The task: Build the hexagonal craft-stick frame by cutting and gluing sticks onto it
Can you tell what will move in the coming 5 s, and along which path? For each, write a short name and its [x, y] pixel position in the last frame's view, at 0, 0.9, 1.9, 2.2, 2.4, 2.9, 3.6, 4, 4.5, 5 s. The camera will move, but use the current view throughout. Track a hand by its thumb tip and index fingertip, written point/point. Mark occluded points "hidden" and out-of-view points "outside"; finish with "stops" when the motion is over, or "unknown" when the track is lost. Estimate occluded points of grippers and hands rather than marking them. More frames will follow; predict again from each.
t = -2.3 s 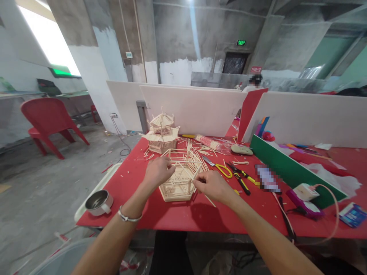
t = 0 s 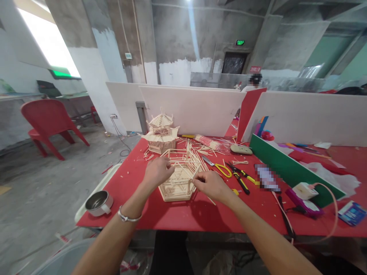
left hand: [173, 167]/[170, 174] [175, 163]/[175, 165] [184, 169]/[183, 176] [184, 169]/[183, 176] [184, 170]/[183, 176] [183, 169]/[183, 176] [181, 167]/[183, 170] [158, 154]/[163, 153] [151, 166]/[153, 164] [147, 185]/[148, 182]
right hand: [194, 181]/[197, 188] [194, 182]/[196, 189] [195, 183]/[200, 192] [194, 182]/[200, 191] [194, 183]/[200, 192] [196, 184]/[201, 193] [197, 185]/[202, 195] [198, 186]/[203, 195] [197, 186]/[203, 194] [198, 187]/[200, 195]

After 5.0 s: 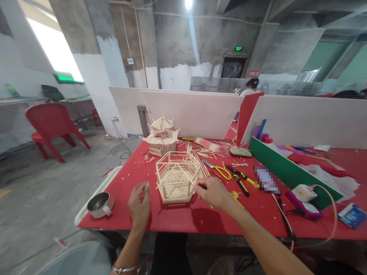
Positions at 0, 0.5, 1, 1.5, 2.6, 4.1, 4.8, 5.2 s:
thin wooden stick: [195, 186] [195, 187] [195, 186] [195, 187] [195, 187] [203, 202] [223, 207] [221, 208]
left hand: [148, 186]/[149, 183] [151, 189]/[152, 187] [152, 189]/[154, 188] [153, 190]/[154, 188] [151, 190]/[153, 189] [194, 207]/[202, 199] [218, 214]/[221, 220] [214, 214]/[218, 217]
right hand: [198, 188]/[200, 196] [198, 189]/[200, 197] [198, 188]/[201, 197] [197, 188]/[200, 197] [197, 188]/[200, 196] [206, 203]/[213, 214] [236, 221]/[229, 218] [234, 217]/[228, 216]

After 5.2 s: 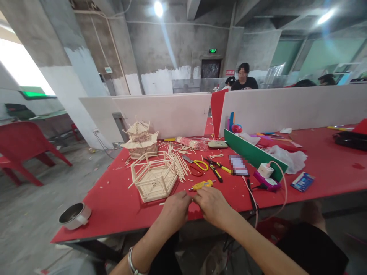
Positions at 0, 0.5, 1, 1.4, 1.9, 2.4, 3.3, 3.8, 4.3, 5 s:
hexagonal craft-stick frame: [154, 177] [154, 177] [154, 177] [154, 177] [154, 177] [154, 177] [154, 177] [153, 181] [155, 186] [155, 186]
yellow hot glue gun: [204, 185] [204, 185] [204, 185] [204, 185] [204, 185] [204, 188] [185, 168] [182, 171] [198, 186] [179, 164]
thin wooden stick: [191, 197] [189, 189] [178, 190] [163, 188] [162, 187] [168, 194] [142, 205] [130, 210] [119, 207] [147, 176]
left hand: [185, 204]/[189, 206] [185, 192]/[189, 195] [187, 188]/[188, 190] [161, 182]/[163, 181] [159, 179]/[163, 179] [168, 186]/[168, 184] unknown
right hand: [202, 202]/[197, 203] [197, 191]/[195, 192] [194, 169]/[191, 169] [168, 200]/[167, 194] [167, 196]/[164, 200] [203, 193]/[212, 191] [182, 172]/[184, 170] [181, 176]/[180, 174] [192, 187]/[194, 188] [176, 174]/[186, 169]

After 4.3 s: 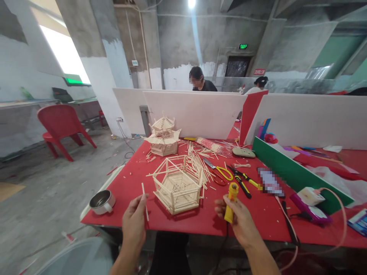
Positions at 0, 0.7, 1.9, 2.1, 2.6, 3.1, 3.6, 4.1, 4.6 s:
yellow hot glue gun: [232, 199] [212, 169] [210, 171] [210, 171] [209, 168] [204, 162] [200, 160] stops
thin wooden stick: [145, 202] [177, 176] stops
left hand: [149, 194]/[147, 194] [181, 177]/[173, 183] [179, 177]/[173, 182] [179, 176]/[173, 182] [179, 178]/[172, 183] [178, 179]/[172, 185] stops
right hand: [225, 198]/[225, 199] [208, 181]/[219, 176] [208, 182]/[217, 179] [207, 182]/[217, 178] [207, 177]/[217, 173] [205, 171]/[212, 165] [203, 170]/[208, 164] stops

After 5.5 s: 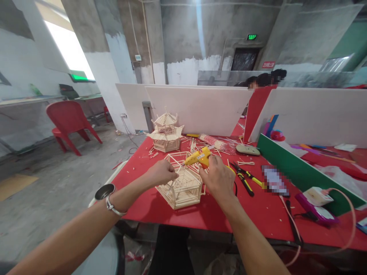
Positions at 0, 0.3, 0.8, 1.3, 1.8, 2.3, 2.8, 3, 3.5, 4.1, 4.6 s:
yellow hot glue gun: [201, 157] [203, 158] [198, 179] [196, 180] [197, 180] [200, 180] [201, 183] [202, 183] [202, 184] stops
right hand: [204, 166]/[209, 160] [204, 167]/[212, 161] [203, 188]/[209, 181] [205, 190]/[207, 180] [206, 190]/[207, 180] [202, 189]/[209, 182] [201, 191]/[211, 184] [202, 192]/[211, 186] [202, 193]/[211, 187] stops

